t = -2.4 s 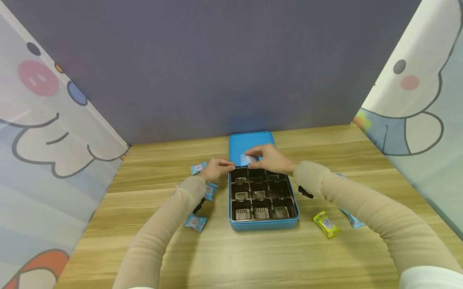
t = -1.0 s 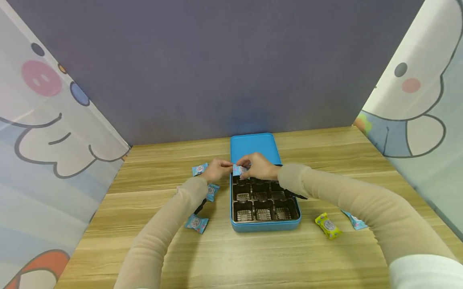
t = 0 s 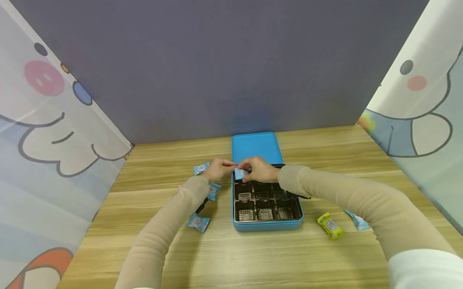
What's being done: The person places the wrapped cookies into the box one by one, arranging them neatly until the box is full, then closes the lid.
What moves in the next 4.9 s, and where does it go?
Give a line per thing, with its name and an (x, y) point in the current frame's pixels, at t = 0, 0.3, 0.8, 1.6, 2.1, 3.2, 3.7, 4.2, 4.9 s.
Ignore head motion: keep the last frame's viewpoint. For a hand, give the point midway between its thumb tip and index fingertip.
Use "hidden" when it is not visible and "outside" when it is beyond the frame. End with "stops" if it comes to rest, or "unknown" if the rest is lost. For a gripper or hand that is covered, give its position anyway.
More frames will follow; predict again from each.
right hand: (239, 177) (239, 178) (238, 179) (245, 174) (257, 165) (285, 162) (296, 164) (305, 172) (311, 182)

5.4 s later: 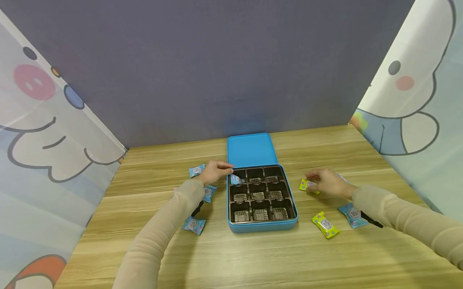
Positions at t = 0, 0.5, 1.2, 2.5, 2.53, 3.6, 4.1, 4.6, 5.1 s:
yellow wrapped cookie: (309, 185) (308, 185) (307, 185) (304, 180) (304, 179) (299, 168) (297, 166) (295, 164) (291, 161)
right hand: (309, 185) (310, 187) (308, 188) (305, 183) (305, 182) (302, 170) (301, 168) (298, 165) (293, 162)

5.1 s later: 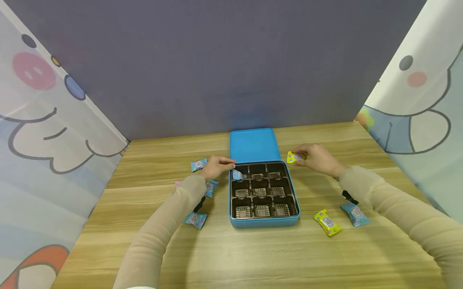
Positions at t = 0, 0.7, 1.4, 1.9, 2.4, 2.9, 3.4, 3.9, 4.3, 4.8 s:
yellow wrapped cookie: (294, 157) (290, 154) (284, 154) (277, 154) (273, 156) (269, 155) (266, 159) (265, 159) (262, 158) (258, 159)
right hand: (297, 159) (291, 155) (283, 155) (276, 156) (272, 157) (267, 156) (264, 161) (264, 161) (260, 160) (257, 161)

